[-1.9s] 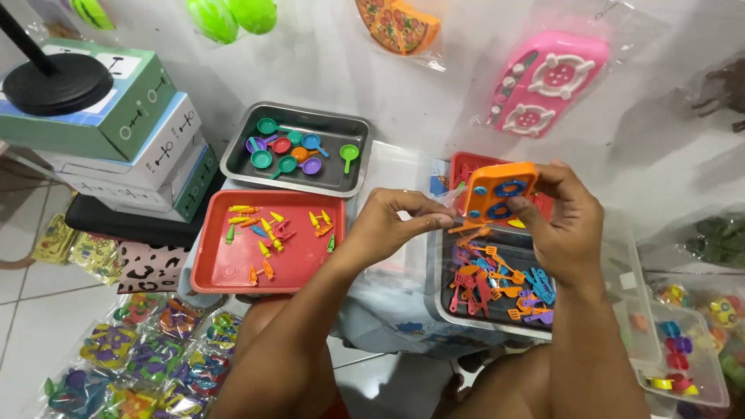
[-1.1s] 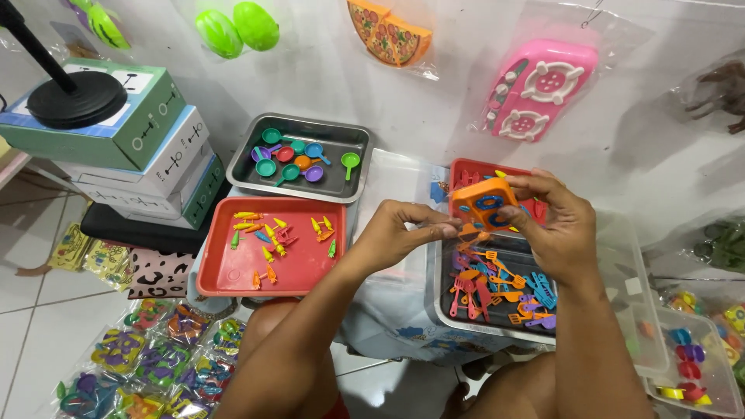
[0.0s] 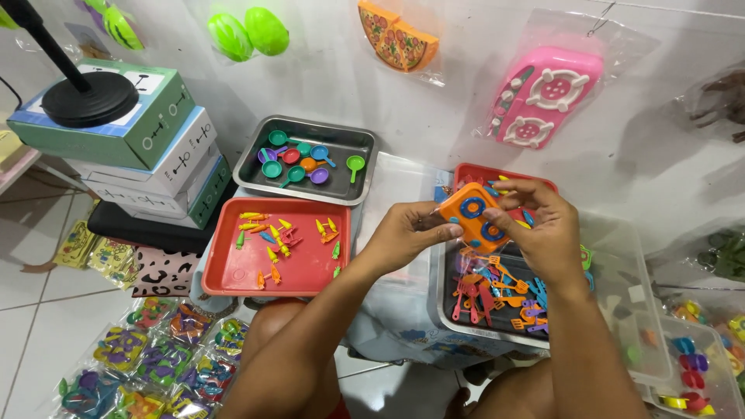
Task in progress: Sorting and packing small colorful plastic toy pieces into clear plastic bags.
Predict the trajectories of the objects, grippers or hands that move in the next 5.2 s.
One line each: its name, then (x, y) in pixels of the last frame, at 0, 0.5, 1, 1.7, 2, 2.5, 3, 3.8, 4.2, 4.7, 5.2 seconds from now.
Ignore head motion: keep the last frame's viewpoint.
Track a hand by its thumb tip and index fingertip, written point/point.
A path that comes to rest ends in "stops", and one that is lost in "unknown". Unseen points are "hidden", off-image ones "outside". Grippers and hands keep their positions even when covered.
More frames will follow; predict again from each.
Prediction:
orange toy stove with blue burners: (476, 216) (465, 219) (455, 224) (455, 232) (445, 232) (448, 228) (464, 221) (445, 230) (440, 219) (443, 225) (446, 256)
clear plastic bag: (459, 230) (462, 199) (469, 199) (472, 199) (464, 197) (464, 201) (483, 185) (459, 189) (469, 163) (459, 175) (474, 197)
left hand: (458, 234)/(462, 220) (455, 222)/(457, 209) (456, 217)/(459, 196) (458, 219)/(465, 202) (438, 199)/(446, 188) (438, 202)/(446, 191) (448, 210)/(452, 188) (441, 221)/(447, 207) (440, 208)/(440, 194) (443, 210)/(441, 198) (449, 244)/(456, 221)
right hand: (483, 215)/(495, 186) (467, 229)/(472, 201) (468, 222)/(467, 211) (472, 210)/(454, 209) (452, 242)/(455, 192) (461, 223)/(461, 215) (494, 201)/(492, 198) (468, 220)/(472, 180) (462, 215)/(462, 202) (460, 228)/(460, 218) (486, 212)/(482, 202)

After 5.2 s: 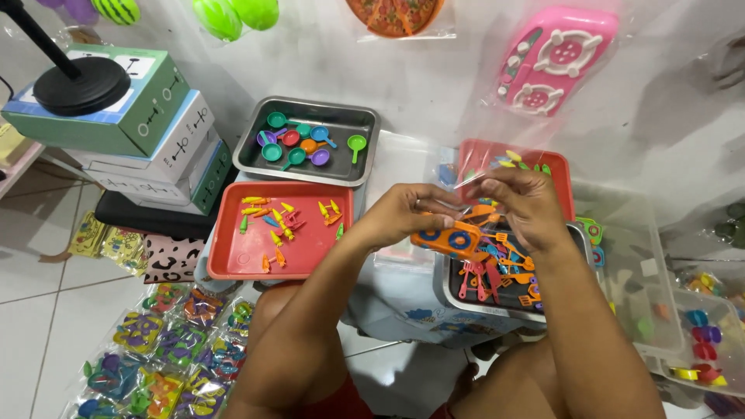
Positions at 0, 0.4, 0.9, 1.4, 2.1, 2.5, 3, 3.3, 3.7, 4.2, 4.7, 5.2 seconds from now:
orange toy stove with blue burners: (447, 236) (436, 233) (389, 225) (407, 218) (408, 215) (414, 222) (423, 219) (430, 216) (407, 217) (415, 234) stops
clear plastic bag: (475, 175) (449, 187) (401, 202) (410, 191) (414, 197) (415, 201) (424, 187) (432, 181) (408, 195) (415, 211) stops
orange toy utensil set: (480, 215) (480, 215) (476, 216) (486, 214) (474, 177) (446, 172) (452, 170) (453, 167) (475, 165) (454, 185) (451, 179) (456, 192)
left hand: (450, 224)/(457, 200) (445, 240)/(450, 183) (414, 167)/(421, 158) (420, 165)/(426, 157) (423, 165)/(437, 165) (436, 178)/(434, 169) (451, 189)/(448, 179) (451, 194)/(449, 173) (417, 169)/(428, 159) (443, 192)/(442, 176) (439, 185)/(438, 173) (448, 197)/(447, 183)
right hand: (488, 189)/(484, 180) (475, 190)/(470, 177) (487, 222)/(485, 201) (491, 225)/(489, 195) (495, 190)/(493, 173) (466, 177)/(476, 156) (438, 179)/(453, 159) (446, 176)/(449, 155) (499, 164)/(490, 150) (478, 174)/(471, 171) (463, 177)/(469, 157) (459, 187)/(467, 159)

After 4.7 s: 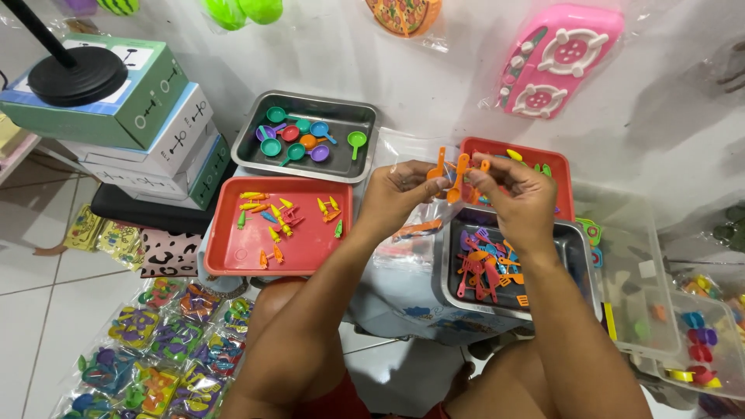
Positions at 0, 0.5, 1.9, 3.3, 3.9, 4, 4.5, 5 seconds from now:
orange toy stove with blue burners: (418, 229) (416, 233) (420, 241) (409, 248) (413, 245) (412, 244) (407, 237) (423, 234)
clear plastic bag: (419, 209) (420, 215) (437, 206) (420, 216) (432, 209) (436, 204) (427, 207) (452, 195)
orange toy utensil set: (459, 178) (463, 192) (515, 169) (466, 181) (448, 188) (448, 181) (446, 184) (470, 174)
left hand: (444, 184)/(443, 171) (454, 196)/(452, 182) (455, 201)/(454, 189) (446, 200)/(441, 183) (449, 186)/(448, 175) (439, 178)/(441, 167) (436, 173)/(439, 160) (444, 216)/(447, 188)
right hand: (469, 176)/(475, 156) (465, 186)/(473, 158) (548, 160)/(553, 154) (477, 179)/(495, 164) (457, 184)/(467, 146) (451, 200)/(494, 120) (441, 200)/(444, 184) (471, 180)/(480, 165)

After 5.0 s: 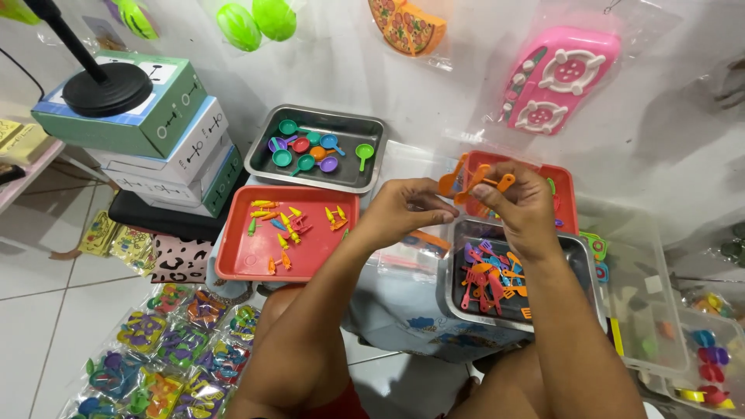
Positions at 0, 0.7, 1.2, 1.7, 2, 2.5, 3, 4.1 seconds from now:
clear plastic bag: (456, 203) (467, 199) (472, 187) (473, 192) (481, 190) (473, 193) (472, 181) (475, 175)
orange toy utensil set: (474, 183) (478, 188) (465, 201) (463, 208) (463, 215) (456, 217) (456, 211) (464, 196)
left hand: (448, 223)/(452, 196) (453, 230)/(457, 217) (445, 230)/(445, 207) (448, 218)/(448, 210) (448, 226)/(453, 220) (452, 222)/(455, 214) (452, 211)/(453, 205) (455, 208)/(451, 198)
right hand: (475, 188)/(483, 174) (505, 167)/(503, 163) (475, 190)/(480, 169) (474, 192)/(478, 176) (466, 198)/(470, 176) (454, 187)/(458, 193) (468, 201)/(473, 186) (495, 171)/(497, 164)

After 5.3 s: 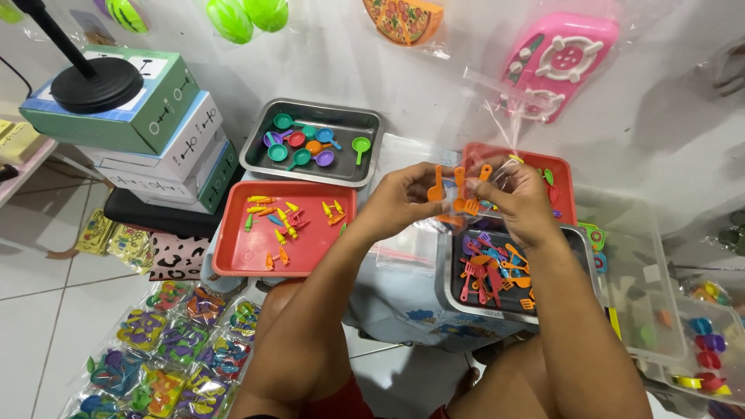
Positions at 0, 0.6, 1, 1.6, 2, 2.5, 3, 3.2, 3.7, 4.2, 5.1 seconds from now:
orange toy stove with blue burners: (451, 218) (434, 225) (427, 226) (432, 224) (454, 229) (457, 224) (456, 227) (453, 223) (453, 225) (454, 220) (451, 219)
clear plastic bag: (480, 163) (475, 165) (471, 166) (480, 168) (471, 187) (477, 185) (478, 186) (475, 186) (474, 191) (477, 185) (475, 184)
left hand: (447, 210)/(449, 176) (445, 211)/(446, 184) (445, 199)/(444, 188) (447, 197)/(447, 187) (457, 200)/(456, 203) (453, 218)/(457, 193) (454, 220)/(454, 200) (451, 219)/(452, 201) (451, 221)/(453, 200) (451, 219)/(453, 195) (446, 204)/(449, 186)
right hand: (470, 185)/(475, 168) (489, 171)/(487, 158) (488, 171)/(490, 163) (481, 180)/(486, 175) (503, 162)/(511, 161) (498, 174)/(501, 167) (510, 164)/(504, 158) (506, 174)/(499, 170) (476, 183)/(474, 171) (499, 169)/(497, 163) (481, 188)/(483, 173)

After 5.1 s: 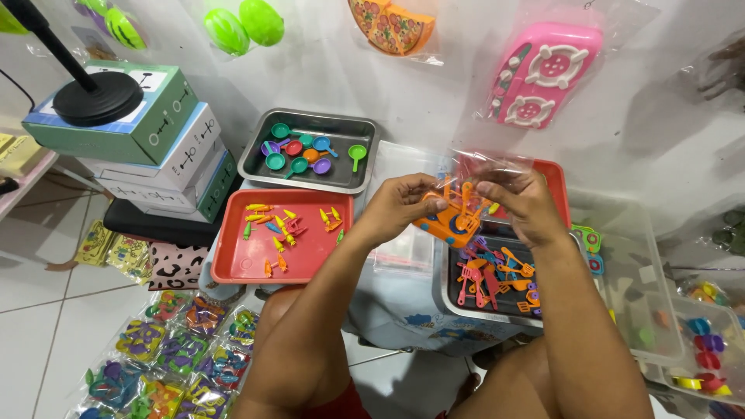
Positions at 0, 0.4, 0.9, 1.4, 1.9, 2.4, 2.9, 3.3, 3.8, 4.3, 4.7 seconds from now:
orange toy stove with blue burners: (448, 221) (451, 218) (450, 222) (451, 219) (449, 213) (450, 207) (452, 215) (455, 215) (456, 219) (445, 222) (404, 250)
clear plastic bag: (471, 186) (472, 181) (469, 187) (473, 187) (467, 182) (469, 181) (467, 186) (472, 185) (465, 189) (436, 203) (403, 223)
orange toy utensil set: (461, 206) (462, 207) (457, 210) (458, 211) (453, 207) (455, 205) (455, 212) (459, 218) (459, 217) (430, 233) (405, 246)
left hand: (443, 207)/(445, 188) (449, 224)/(451, 187) (443, 224)/(453, 198) (448, 225)/(454, 196) (443, 217)/(451, 191) (441, 209)/(446, 180) (442, 213)/(447, 188) (445, 218)/(450, 196) (441, 206)/(444, 200) (440, 222)/(434, 192) (403, 180)/(413, 166)
right hand: (477, 190)/(478, 176) (461, 184)/(467, 174) (460, 185)/(467, 185) (458, 180)/(465, 179) (460, 184)/(464, 183) (469, 190)/(470, 189) (477, 178)/(474, 170) (476, 176)/(473, 170) (469, 180)/(461, 173) (447, 199)/(441, 188) (411, 218)/(404, 209)

